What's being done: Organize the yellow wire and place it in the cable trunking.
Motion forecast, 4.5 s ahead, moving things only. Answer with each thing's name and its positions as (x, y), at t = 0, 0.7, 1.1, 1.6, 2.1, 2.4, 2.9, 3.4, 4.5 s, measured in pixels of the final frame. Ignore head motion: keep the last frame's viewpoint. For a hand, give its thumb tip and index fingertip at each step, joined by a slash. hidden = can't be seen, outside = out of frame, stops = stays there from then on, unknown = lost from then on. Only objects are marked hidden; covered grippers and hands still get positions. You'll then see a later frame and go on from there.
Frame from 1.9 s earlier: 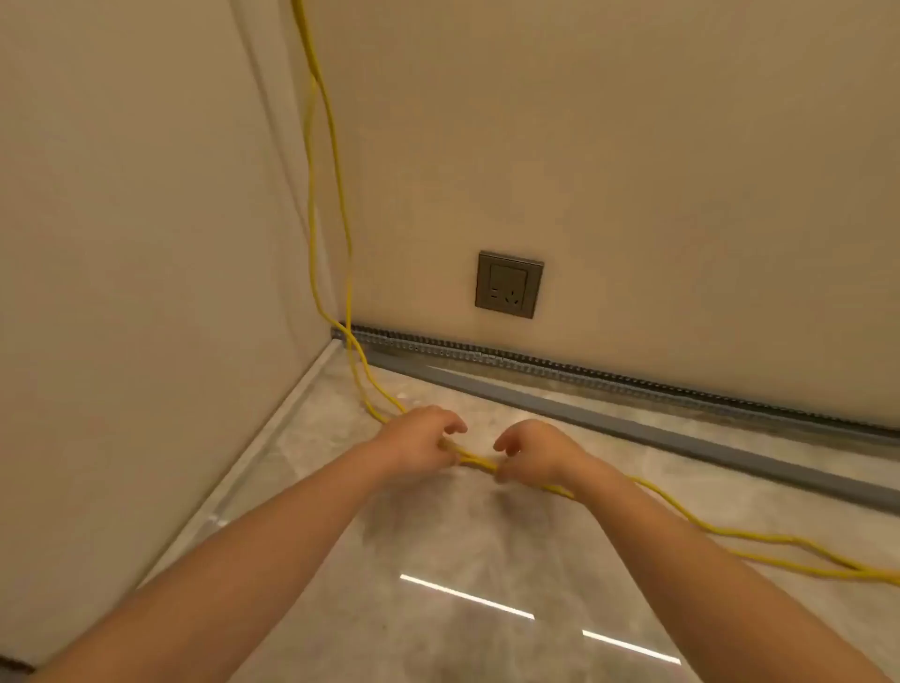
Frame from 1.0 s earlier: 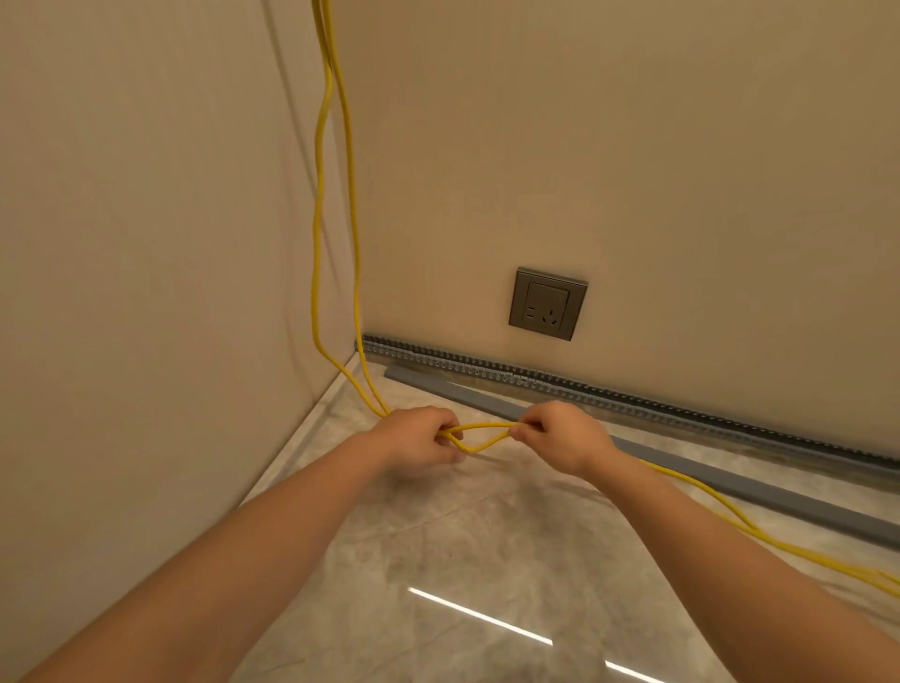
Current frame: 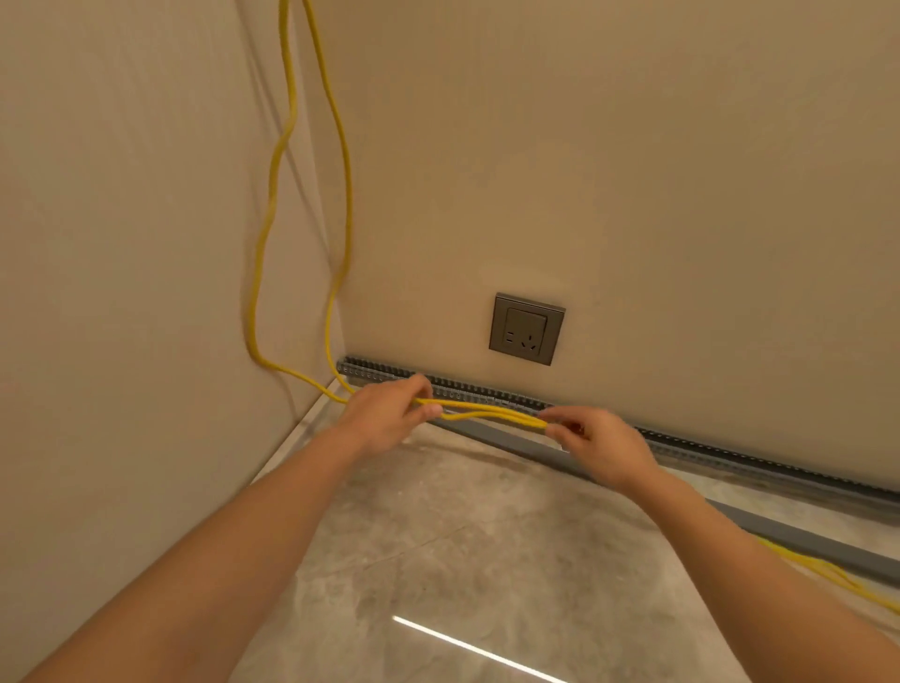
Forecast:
yellow wire: (485, 410) (499, 385) (498, 396) (491, 396) (444, 385) (445, 385) (451, 389) (446, 415) (452, 440)
grey slotted cable trunking: (675, 449) (675, 449) (675, 449) (675, 449) (638, 439) (639, 440) (648, 446) (655, 470) (660, 503)
left hand: (440, 403)/(426, 401) (455, 374)/(458, 366) (446, 386)/(456, 381) (437, 384)/(458, 386) (415, 376)/(429, 369) (411, 374)/(415, 371) (402, 376)/(409, 373) (399, 408)/(402, 402) (366, 436)/(357, 394)
right hand: (545, 424)/(537, 415) (545, 398)/(545, 397) (554, 412)/(545, 410) (540, 415)/(532, 407) (482, 407)/(460, 382) (494, 409)/(465, 382) (497, 407)/(470, 379) (495, 432)/(469, 404) (504, 458)/(476, 434)

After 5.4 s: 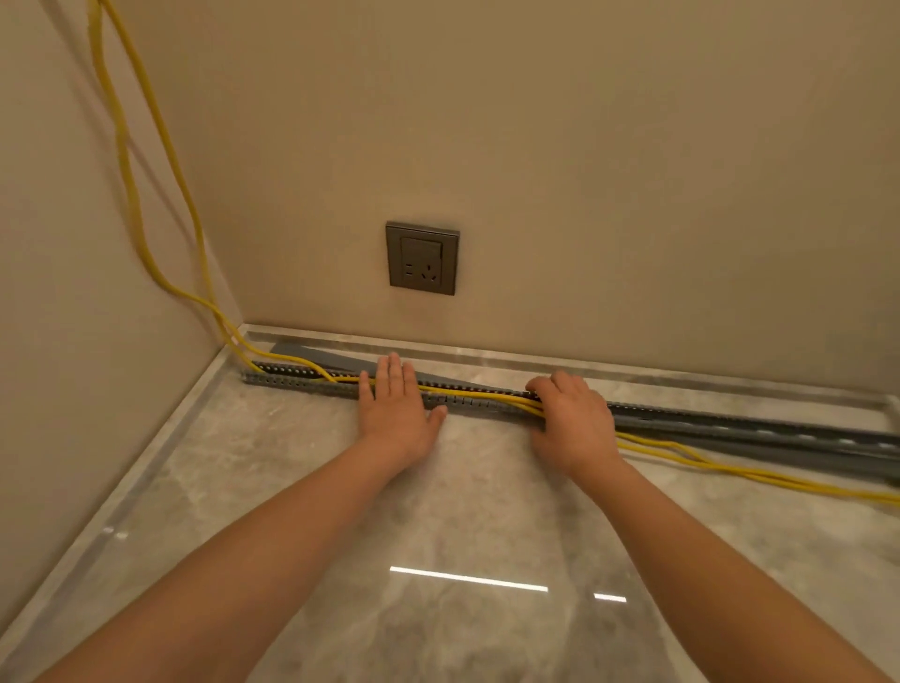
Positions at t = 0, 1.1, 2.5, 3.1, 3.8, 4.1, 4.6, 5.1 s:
yellow wire: (485, 397) (582, 410) (597, 421) (629, 422) (577, 410) (563, 406) (592, 408) (642, 409)
grey slotted cable trunking: (622, 420) (616, 415) (595, 426) (617, 427) (584, 417) (560, 411) (609, 414) (648, 416)
left hand: (442, 400)/(405, 355) (541, 389)/(535, 390) (561, 413)/(561, 408) (558, 418)/(565, 411) (655, 417)/(651, 414) (650, 410)/(650, 408) (664, 421)/(665, 410) (769, 427)/(756, 415)
right hand: (542, 422)/(529, 388) (631, 412)/(657, 445) (620, 416)/(631, 414) (691, 424)/(701, 419) (692, 411)/(690, 410) (765, 400)/(776, 426) (790, 399)/(801, 400) (779, 411)/(787, 412)

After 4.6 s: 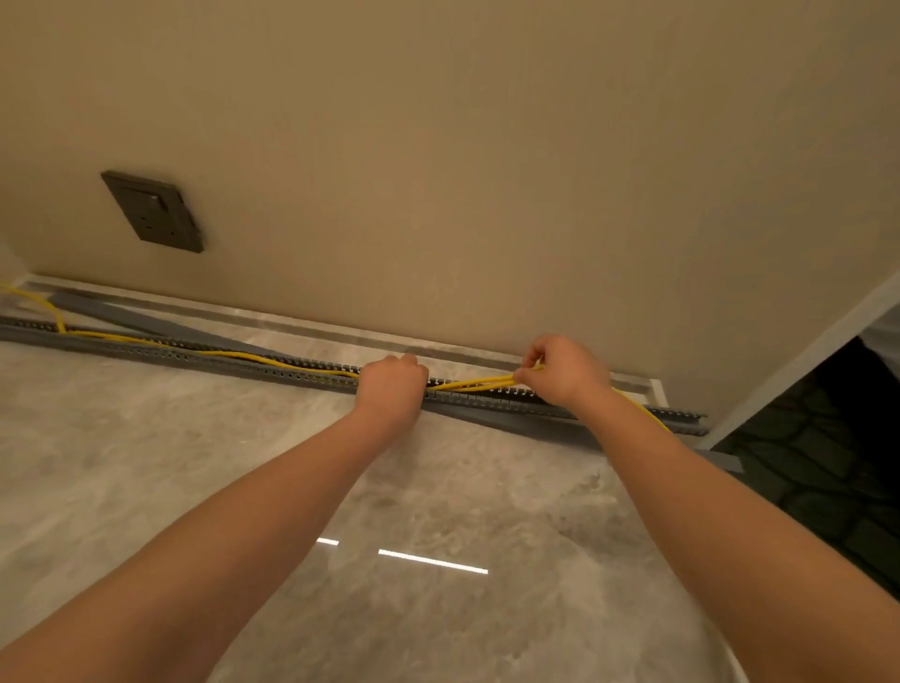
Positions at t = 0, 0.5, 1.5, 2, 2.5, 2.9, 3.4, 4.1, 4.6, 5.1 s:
yellow wire: (309, 370) (322, 375) (312, 368) (310, 362) (312, 366) (341, 363) (350, 367) (322, 363) (332, 359) (346, 365)
grey trunking cover strip: (443, 410) (443, 410) (443, 410) (443, 410) (443, 410) (443, 410) (443, 410) (443, 410) (443, 410) (393, 394)
left hand: (400, 388)/(411, 379) (502, 400)/(500, 388) (490, 400)/(495, 390) (565, 402)/(563, 388) (575, 404)/(582, 395) (569, 408)/(581, 397) (597, 404)/(606, 393) (589, 411)/(590, 401) (571, 420)/(588, 400) (442, 426)/(441, 391)
right hand: (516, 372)/(526, 373) (518, 385)/(526, 386) (619, 413)/(632, 429) (610, 401)/(628, 402) (633, 421)/(649, 415) (671, 389)/(678, 398) (688, 409)/(681, 415) (664, 406)/(645, 407) (640, 406)/(625, 398) (535, 428)/(521, 421)

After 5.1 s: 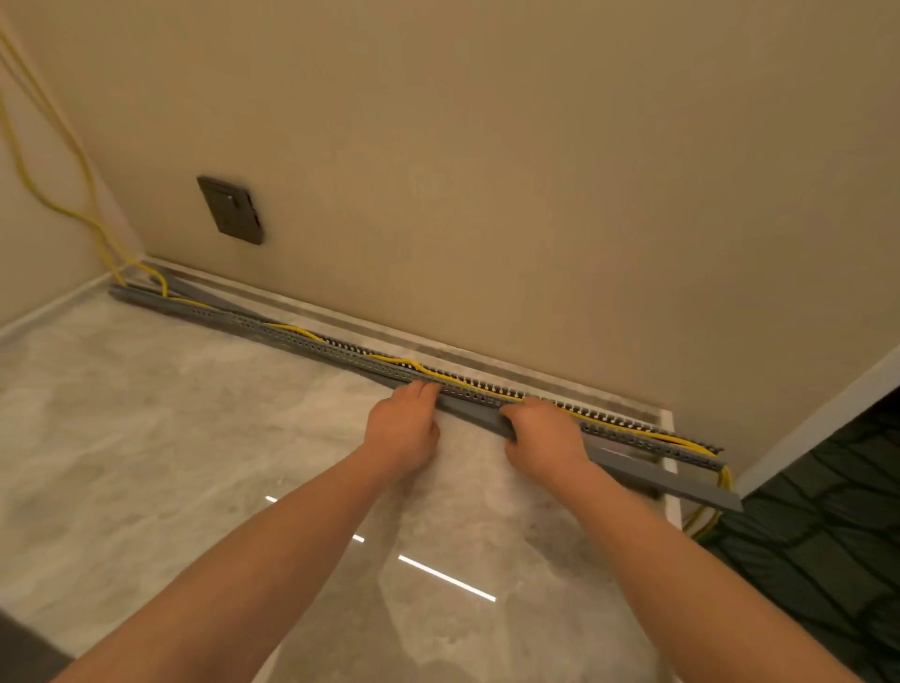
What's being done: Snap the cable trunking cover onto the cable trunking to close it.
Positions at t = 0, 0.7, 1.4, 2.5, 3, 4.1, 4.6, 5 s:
yellow wire: (380, 359) (380, 359) (380, 359) (380, 359) (380, 359) (377, 380) (363, 363) (354, 359)
grey slotted cable trunking: (373, 365) (373, 365) (373, 365) (373, 365) (373, 365) (376, 388) (388, 374) (391, 371)
grey trunking cover strip: (394, 383) (411, 428) (412, 424) (394, 430) (292, 412) (175, 391) stops
left hand: (429, 418)/(437, 386) (388, 427)/(388, 408) (376, 423)/(392, 399) (366, 438)/(366, 422) (230, 401)/(238, 383) (85, 315)/(122, 291) (120, 304)/(141, 276) (120, 292)/(136, 262)
right hand: (518, 435)/(508, 427) (503, 480)/(482, 496) (544, 506)/(559, 519) (401, 456)/(423, 449) (300, 415)/(313, 412) (120, 338)/(132, 307) (165, 311)/(172, 305) (178, 308)/(182, 301)

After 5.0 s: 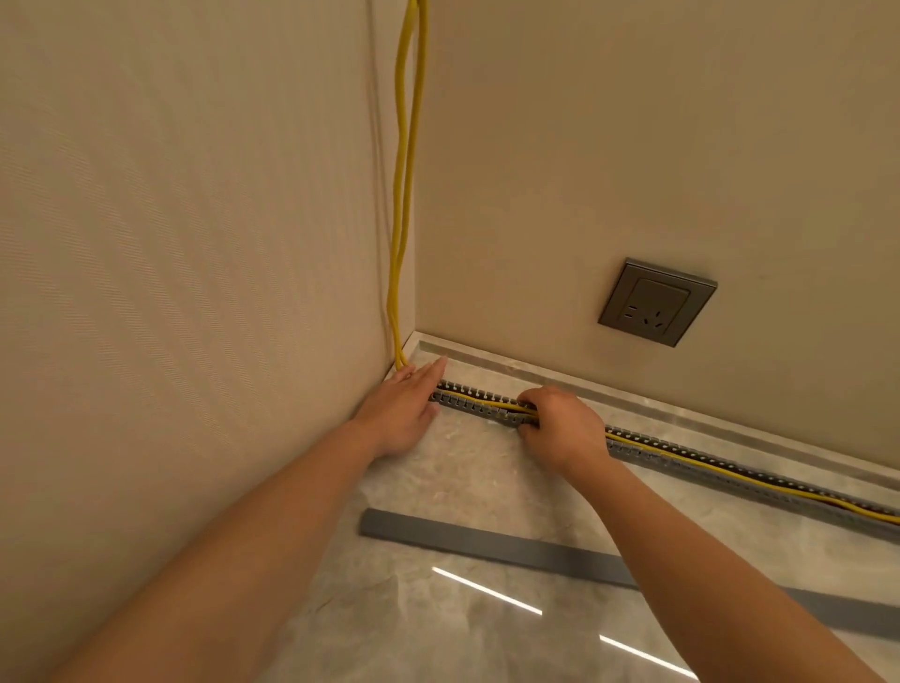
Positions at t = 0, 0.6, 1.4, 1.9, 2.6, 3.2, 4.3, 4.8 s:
yellow wire: (675, 458) (648, 450) (717, 483) (733, 489) (720, 489) (391, 301) stops
grey slotted cable trunking: (731, 476) (721, 473) (749, 490) (753, 491) (736, 496) (747, 501) (767, 503) (745, 496)
grey trunking cover strip: (619, 570) (710, 594) (636, 464) (684, 427) (685, 467) (700, 471) (721, 472) (720, 471)
left hand: (436, 398)/(443, 354) (420, 405)/(444, 375) (421, 404)/(430, 387) (422, 406)/(428, 337) (418, 404)/(442, 375) (437, 411)/(444, 383) (451, 415)/(445, 388) (450, 410)/(448, 393)
right hand: (525, 422)/(515, 408) (416, 560)/(421, 510) (462, 402)/(477, 419) (466, 392)/(476, 396) (457, 415)/(466, 407) (460, 410)/(472, 411) (457, 409)/(475, 411) (456, 412)/(466, 405)

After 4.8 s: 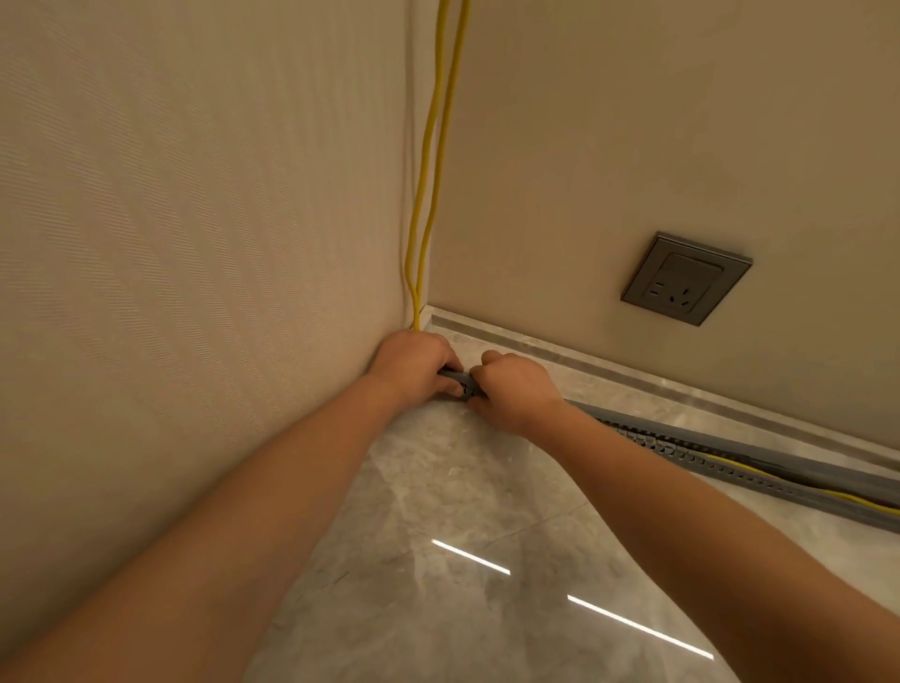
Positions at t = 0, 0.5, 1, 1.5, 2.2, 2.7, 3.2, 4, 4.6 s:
grey slotted cable trunking: (752, 477) (749, 468) (743, 469) (739, 466) (755, 474) (749, 481) (755, 484) (759, 478) (767, 492)
grey trunking cover strip: (745, 452) (742, 443) (736, 440) (739, 438) (756, 446) (750, 457) (756, 463) (768, 460) (769, 468)
left hand: (465, 387)/(462, 369) (465, 388)/(462, 368) (465, 383)/(458, 358) (464, 382)/(458, 359) (467, 384)/(456, 362) (486, 391)/(486, 391) (493, 405)/(487, 380) (493, 390)/(485, 374) (490, 405)/(487, 381)
right hand: (471, 389)/(481, 382) (475, 382)/(468, 378) (478, 379)/(475, 374) (470, 386)/(482, 380) (496, 389)/(487, 383) (493, 399)/(491, 389) (499, 402)/(498, 393) (508, 399)/(502, 389) (516, 412)/(515, 399)

